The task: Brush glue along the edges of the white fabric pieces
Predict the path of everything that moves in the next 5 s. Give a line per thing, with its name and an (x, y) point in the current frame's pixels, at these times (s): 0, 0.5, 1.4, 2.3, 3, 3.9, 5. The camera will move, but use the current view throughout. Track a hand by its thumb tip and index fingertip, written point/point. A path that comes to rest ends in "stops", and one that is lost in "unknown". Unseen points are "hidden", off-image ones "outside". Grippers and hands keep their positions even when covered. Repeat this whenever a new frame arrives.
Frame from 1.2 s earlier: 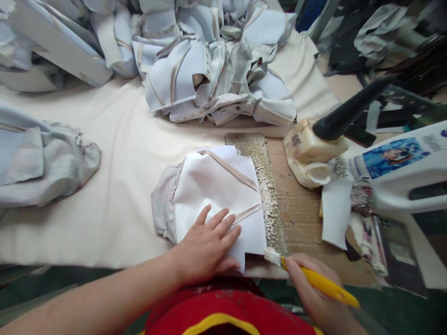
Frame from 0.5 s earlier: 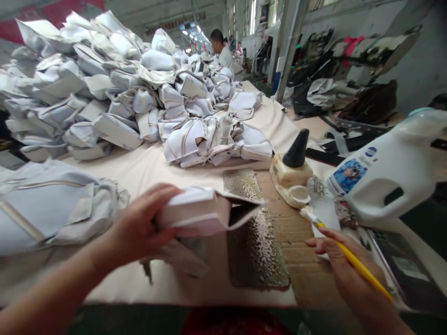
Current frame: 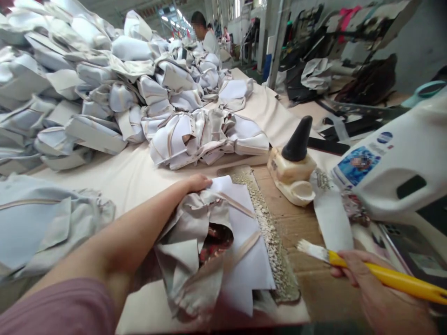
yellow-handled glue brush: (370, 270) (266, 198) (255, 186) (261, 200) (269, 204) (275, 234) (283, 237)
left hand: (218, 184)/(215, 185) (241, 214)/(243, 204) (239, 213)/(241, 205) (239, 214)/(242, 205) (240, 215)/(243, 206) (241, 215)/(243, 206) (247, 286)/(250, 263)
right hand: (347, 254)/(340, 259) (255, 191)/(257, 199) (247, 183)/(249, 190) (251, 198)/(254, 206) (256, 203)/(258, 210) (261, 228)/(266, 241) (269, 237)/(272, 248)

